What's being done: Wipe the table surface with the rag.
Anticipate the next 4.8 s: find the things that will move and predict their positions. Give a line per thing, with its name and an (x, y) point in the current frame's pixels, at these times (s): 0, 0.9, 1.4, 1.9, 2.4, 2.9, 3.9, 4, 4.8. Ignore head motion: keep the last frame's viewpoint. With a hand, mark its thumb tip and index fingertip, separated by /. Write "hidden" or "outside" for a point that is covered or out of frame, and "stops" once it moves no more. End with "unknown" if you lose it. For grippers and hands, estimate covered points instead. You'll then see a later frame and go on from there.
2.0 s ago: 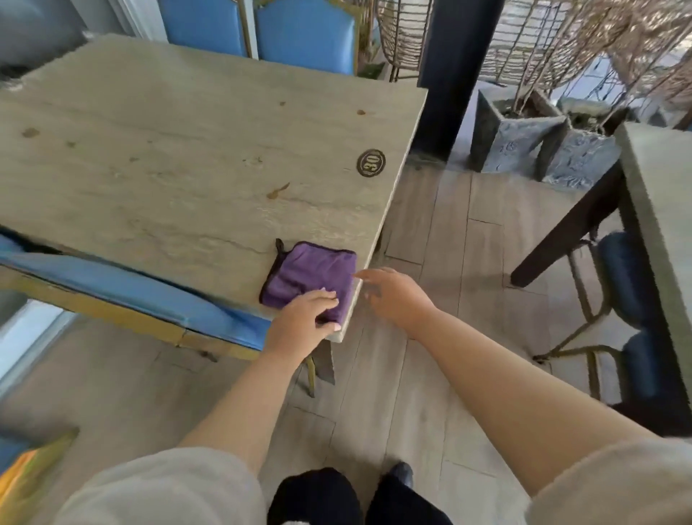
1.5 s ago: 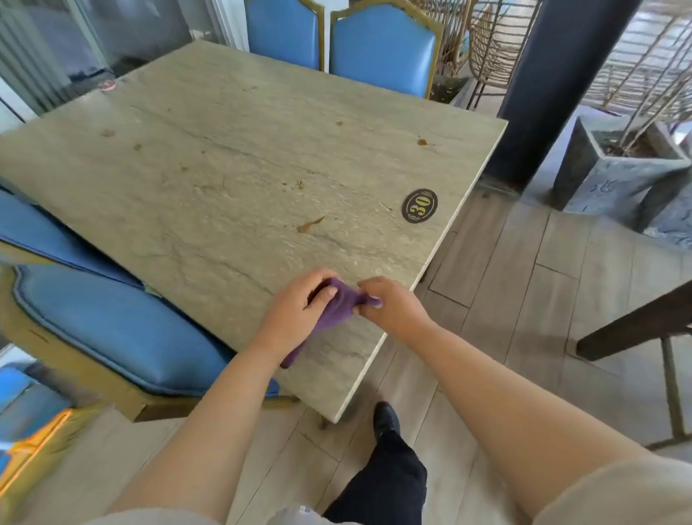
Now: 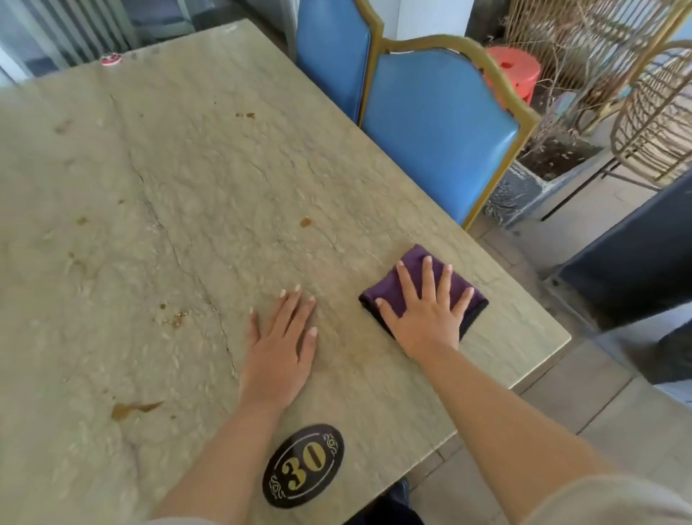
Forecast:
purple rag with black trim: (424, 297) (335, 325) (396, 361) (477, 356) (422, 302) (346, 288) (255, 270) (286, 252) (353, 305)
left hand: (309, 326)/(308, 293) (256, 321)/(256, 290) (316, 335)/(322, 302) (377, 312)/(374, 284) (350, 305)/(346, 277) (280, 296)/(264, 273) (243, 304)/(208, 280) (245, 305)/(212, 282) (292, 336)/(287, 313)
right hand: (380, 298)/(405, 263) (321, 351)/(299, 319) (374, 375)/(359, 338) (440, 365)/(444, 323) (401, 328)/(381, 295) (334, 321)/(306, 296) (249, 298)/(220, 285) (287, 278)/(255, 266) (325, 329)/(318, 288)

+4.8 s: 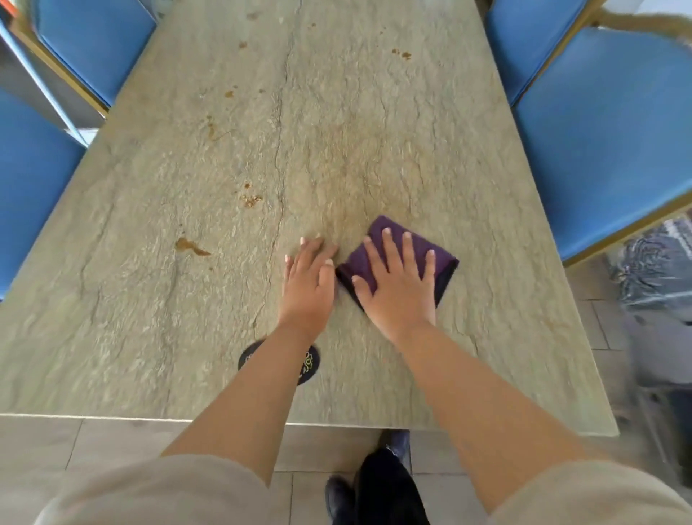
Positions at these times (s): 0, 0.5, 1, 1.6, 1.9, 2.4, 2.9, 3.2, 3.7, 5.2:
purple rag with black trim: (396, 267) (510, 336) (487, 263) (384, 144) (403, 165) (442, 259) (453, 276) (491, 301) (507, 290) (512, 176)
left hand: (325, 260)/(335, 242) (411, 318)/(415, 288) (392, 251)/(385, 221) (385, 234)/(355, 202) (367, 236)/(334, 210) (355, 240)/(341, 219) (500, 281)/(447, 245) (531, 308)/(492, 270) (540, 279)/(496, 259) (536, 166)/(497, 158)
right hand: (358, 273)/(373, 235) (464, 329)/(486, 291) (444, 259)/(466, 225) (354, 151)/(360, 126) (389, 183)/(368, 166) (422, 284)/(400, 254) (530, 271)/(506, 245) (540, 271)/(507, 247) (565, 242)/(530, 230) (480, 124)/(446, 129)

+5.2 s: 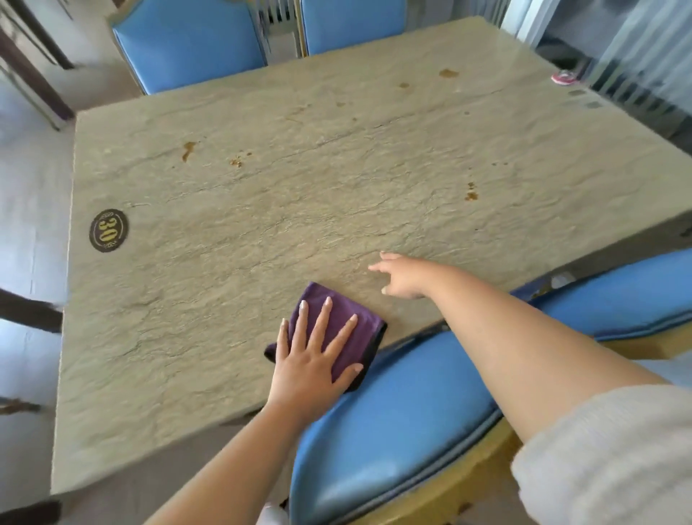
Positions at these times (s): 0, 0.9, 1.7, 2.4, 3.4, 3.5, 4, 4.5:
purple rag with black trim: (329, 339) (357, 228) (390, 182) (411, 279) (409, 170) (411, 192) (421, 193) (474, 205)
left hand: (357, 363)/(350, 319) (390, 229)/(366, 206) (350, 236)/(338, 226) (348, 233)/(340, 228) (431, 212)/(392, 202) (426, 213)/(386, 204) (423, 214)/(383, 206) (427, 206)/(407, 206)
right hand: (384, 287)/(368, 260) (433, 231)/(409, 220) (363, 196)/(363, 170) (413, 315)/(378, 289) (392, 189)/(381, 167) (404, 216)/(380, 197) (412, 218)/(389, 196) (464, 233)/(443, 204)

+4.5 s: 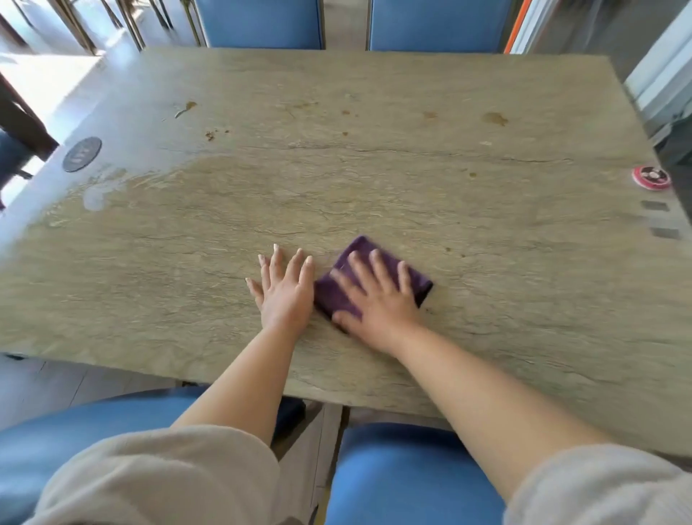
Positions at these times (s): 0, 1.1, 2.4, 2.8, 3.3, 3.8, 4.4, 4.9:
purple rag with black trim: (371, 286) (413, 234) (586, 329) (559, 279) (513, 240) (557, 302) (620, 304) (685, 330)
left hand: (308, 261)/(306, 250) (405, 277)/(368, 242) (492, 290)/(487, 258) (484, 289)/(468, 251) (483, 286)/(467, 242) (600, 324)/(576, 274) (662, 340)/(666, 296) outside
right hand: (334, 311)/(337, 266) (387, 258)/(375, 227) (554, 353)/(542, 301) (544, 303)/(516, 264) (485, 258)/(476, 224) (646, 315)/(636, 288) outside outside

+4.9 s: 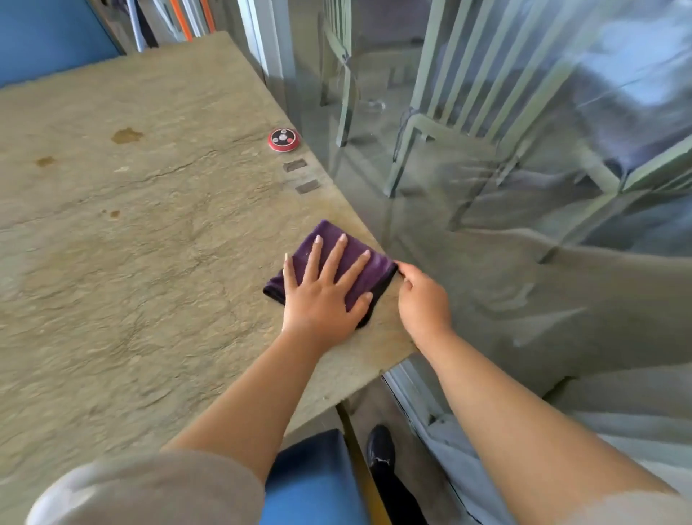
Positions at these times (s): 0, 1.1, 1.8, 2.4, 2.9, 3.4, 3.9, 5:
purple rag with black trim: (331, 276) (255, 347) (112, 486) (121, 404) outside outside outside outside
left hand: (369, 292)/(364, 252) (291, 356)/(291, 313) (160, 502)/(156, 435) outside outside outside outside outside
right hand: (412, 281)/(396, 260) (350, 351)/(335, 316) (210, 395)/(202, 407) (67, 459)/(87, 375) outside outside outside outside

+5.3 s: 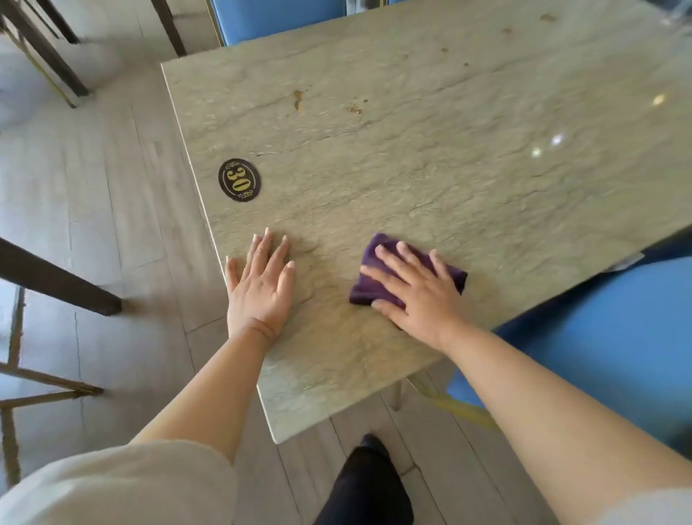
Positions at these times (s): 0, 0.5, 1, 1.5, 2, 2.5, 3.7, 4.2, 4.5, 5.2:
purple rag with black trim: (405, 276) (334, 371) (283, 354) (268, 301) (326, 196) (306, 139) (268, 143) (256, 116) (230, 111) (232, 99)
left hand: (286, 262)/(286, 236) (295, 271)/(289, 237) (272, 273)/(289, 250) (241, 242)/(260, 242) (249, 147)/(262, 134) (258, 103)/(273, 82) (227, 83)/(258, 79) (220, 71)/(254, 84) (228, 73)/(254, 80) (223, 115)/(253, 104)
right hand: (375, 299)/(368, 265) (304, 410)/(288, 366) (235, 370)/(255, 329) (222, 285)/(269, 260) (301, 164)/(343, 164) (287, 126)/(310, 117) (265, 125)/(293, 128) (247, 103)/(274, 100) (220, 103)/(240, 102) (244, 140)/(267, 128)

